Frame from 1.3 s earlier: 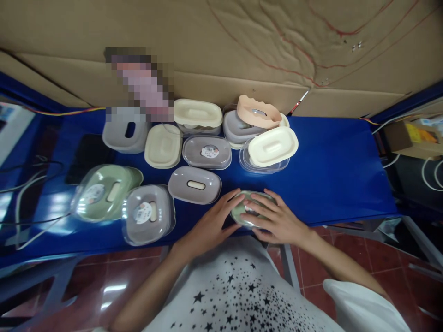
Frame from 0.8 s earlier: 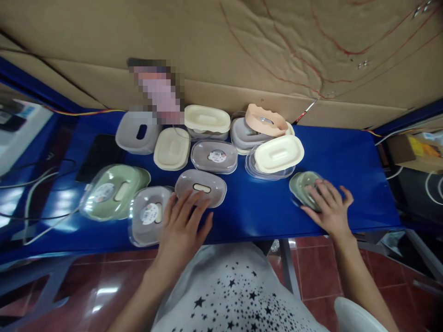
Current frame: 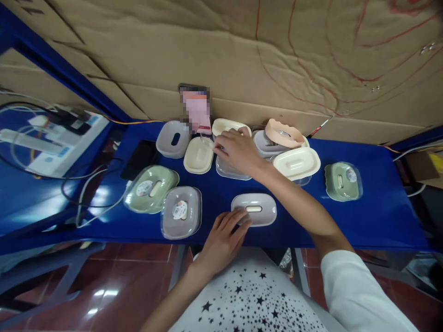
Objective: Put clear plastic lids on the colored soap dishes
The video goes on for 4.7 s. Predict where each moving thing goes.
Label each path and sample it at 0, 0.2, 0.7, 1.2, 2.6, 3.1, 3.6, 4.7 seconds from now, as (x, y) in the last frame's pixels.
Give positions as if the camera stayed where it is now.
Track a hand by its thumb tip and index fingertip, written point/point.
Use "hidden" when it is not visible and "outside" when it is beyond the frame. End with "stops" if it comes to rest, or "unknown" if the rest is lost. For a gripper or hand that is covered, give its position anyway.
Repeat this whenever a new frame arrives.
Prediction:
grey soap dish: (254, 209) (252, 210) (256, 211) (254, 207) (330, 185) (340, 182) stops
clear plastic lid: (230, 135) (238, 155) (257, 210) (254, 205) (332, 184) (343, 180) stops
grey soap dish with clear lid: (182, 212) (182, 212) (182, 212) (182, 212) (207, 210) (319, 209) (326, 199) (326, 199)
cream oval tray: (297, 163) (297, 163) (297, 163) (297, 163) (297, 163) (297, 163) (288, 164) (244, 206)
cream oval tray: (199, 155) (199, 155) (199, 155) (199, 155) (199, 155) (199, 155) (199, 155) (198, 167)
left hand: (242, 230)/(252, 222) (240, 228)/(248, 225) (244, 226)/(250, 203) (250, 229)/(248, 200) (218, 228)/(220, 213) (273, 208)/(285, 196) (267, 203)/(281, 185) (206, 185)/(204, 179)
right hand: (214, 146)/(217, 149) (253, 171)/(251, 168) (277, 223)/(281, 218) (265, 222)/(263, 200) (317, 205)/(333, 186) (312, 230)/(312, 213) (309, 174)/(298, 168) (256, 227)/(249, 215)

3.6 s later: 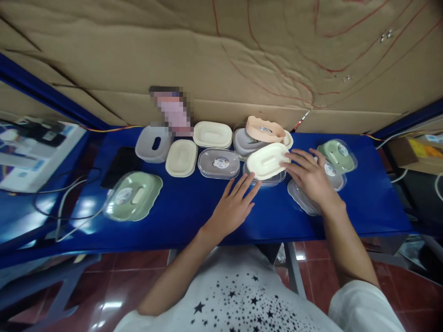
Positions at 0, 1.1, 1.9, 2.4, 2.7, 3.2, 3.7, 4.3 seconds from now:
cream oval tray: (268, 160) (228, 206) (235, 205) (239, 208) (237, 206) (238, 209) hidden hidden
grey soap dish: (154, 144) (154, 144) (161, 167) (238, 204) (236, 203) (235, 207) (231, 212) (245, 223)
clear plastic lid: (264, 172) (264, 172) (264, 172) (264, 172) (260, 167) (260, 172) (230, 208) (245, 221)
cream oval tray: (181, 158) (179, 170) stops
left hand: (251, 201)/(263, 182) (189, 188)/(187, 182) (158, 192)/(159, 179) (228, 227)/(232, 220) (227, 225)/(231, 218) (228, 227)/(229, 222) (228, 235)/(225, 204) (230, 241)/(234, 210)
right hand: (290, 168)/(280, 163) (242, 226)/(234, 215) (263, 208)/(256, 195) (251, 222)/(243, 205) (266, 196)/(262, 180) (273, 180)/(274, 180) (250, 204)/(244, 189) (249, 245)/(250, 213)

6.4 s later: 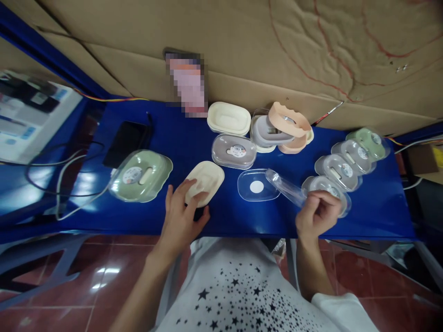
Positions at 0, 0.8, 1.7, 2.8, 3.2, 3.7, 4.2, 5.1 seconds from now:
cream oval tray: (204, 183) (226, 205) (231, 206) (228, 206) (229, 206) (227, 207) hidden hidden
grey soap dish: hidden (266, 131) (263, 132) (228, 204) (229, 206) (227, 206) (228, 219) (226, 222)
clear plastic lid: (287, 187) (270, 167) (270, 167) (270, 167) (274, 172) (267, 205) (228, 217) (225, 220)
clear plastic lid: (287, 189) (264, 174) stops
left hand: (204, 205)/(207, 194) (215, 219)/(224, 204) (222, 220)/(222, 194) (224, 219)/(226, 195) (224, 222)/(228, 195) (229, 220)/(225, 187) (228, 237)/(221, 201) (222, 237)/(223, 200)
right hand: (307, 195)/(305, 193) (273, 144)/(270, 140) (266, 157)/(261, 148) (244, 218)/(230, 211) (280, 187)/(275, 181) (285, 193)/(286, 177) (239, 218)/(229, 201) (220, 241)/(217, 213)

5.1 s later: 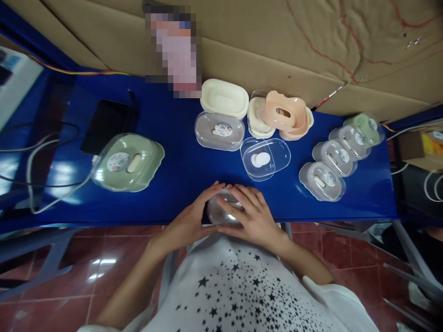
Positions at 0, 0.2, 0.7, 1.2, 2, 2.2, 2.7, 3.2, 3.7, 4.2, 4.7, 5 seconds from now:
grey soap dish: (226, 208) (225, 208) (250, 204) (295, 200) (380, 171) stops
clear plastic lid: (226, 207) (225, 206) (251, 203) (297, 198) (383, 169) stops
clear plastic lid: (267, 158) (267, 158) (267, 158) (267, 158) (267, 158) (267, 158) (286, 166) (293, 153) (305, 151) stops
grey soap dish with clear lid: (219, 131) (219, 131) (219, 131) (219, 131) (219, 131) (219, 131) (220, 131) (203, 150) (180, 115) stops
peach soap dish: (284, 112) (284, 112) (284, 112) (284, 112) (284, 112) (284, 112) (284, 112) (284, 112) (257, 157) (210, 176) (207, 159) (200, 150)
peach soap dish: (296, 129) (296, 129) (296, 129) (296, 129) (296, 129) (296, 129) (296, 129) (296, 129) (296, 129) (296, 116) (251, 173) (233, 184)
left hand: (222, 224)/(221, 187) (220, 222)/(223, 186) (227, 223)/(227, 187) (226, 212)/(232, 190) (226, 205)/(234, 190) (235, 200)/(244, 183) (218, 148)/(223, 123) (209, 162)/(202, 143) (253, 198)/(226, 148) (213, 188)/(212, 172) (209, 181)/(216, 168) (222, 194)/(225, 180)
right hand: (219, 228)/(216, 200) (218, 226)/(214, 198) (247, 218)/(248, 194) (294, 213)/(303, 193) (385, 173)/(405, 160) (317, 174)/(321, 157) (295, 175)/(290, 166) (287, 147)/(286, 131) (276, 169)/(272, 170) (285, 127)/(290, 116) (276, 181)/(261, 173) (263, 186)/(249, 176)

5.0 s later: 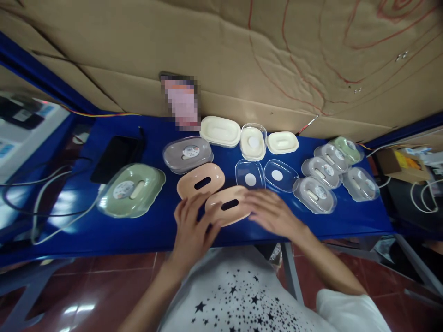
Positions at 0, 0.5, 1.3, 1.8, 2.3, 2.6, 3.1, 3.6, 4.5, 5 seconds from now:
clear plastic lid: (250, 176) (250, 176) (254, 181) (270, 186) (282, 191) (257, 204) (250, 201) (244, 211) (239, 211) (247, 215)
peach soap dish: (229, 205) (215, 209) (210, 199) (250, 224) (251, 216) (250, 214) (248, 213) (244, 213) (239, 213) (246, 216)
cream oval tray: (282, 142) (292, 136) (247, 224) (250, 233) (251, 218) (250, 215) (248, 214) hidden hidden hidden
left hand: (219, 216)/(221, 201) (209, 228)/(215, 221) (229, 239)/(232, 235) (234, 243)/(246, 236) (237, 238)/(250, 230) (238, 236)/(249, 229) (240, 232)/(252, 226) (239, 231)/(237, 202) (233, 227)/(229, 196) (232, 229)/(230, 196)
right hand: (257, 205)/(244, 197) (290, 152)/(288, 150) (264, 202)/(257, 200) (282, 209)/(280, 205) (303, 201)/(298, 189) (281, 203)/(276, 191) (272, 207)/(269, 192) (250, 228)/(255, 197) (240, 230)/(232, 205) (248, 231)/(243, 207)

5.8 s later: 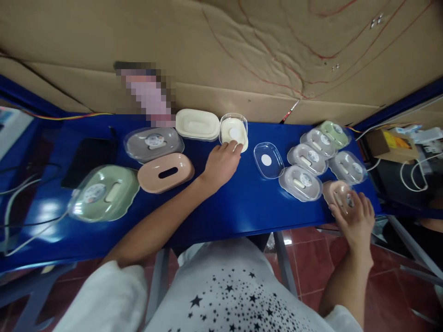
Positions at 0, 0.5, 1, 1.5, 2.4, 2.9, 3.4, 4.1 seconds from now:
peach soap dish: (166, 172) (166, 172) (166, 172) (166, 172) (166, 172) (166, 173) (205, 180) (223, 194)
clear plastic lid: (234, 131) (238, 159) (223, 187) (212, 211) (175, 213) (165, 211) stops
cream oval tray: (234, 135) (234, 135) (234, 135) (231, 166) (202, 195) (202, 195) (202, 195) (217, 195)
cream oval tray: (197, 124) (197, 124) (197, 124) (197, 124) (195, 123) (223, 157) (232, 151) (232, 151)
left hand: (238, 156)/(242, 150) (238, 178)/(240, 181) (217, 197)/(212, 180) (205, 229)/(200, 215) (169, 236)/(164, 222) (171, 200)/(167, 184) (192, 201)/(204, 194) (213, 217)/(223, 206)
right hand: (331, 206)/(352, 193) (266, 199)/(270, 181) (232, 195)/(227, 174) (239, 193)/(230, 180) (197, 151)/(188, 134) (221, 150)/(221, 151) (234, 190)/(225, 167) (238, 209)/(227, 193)

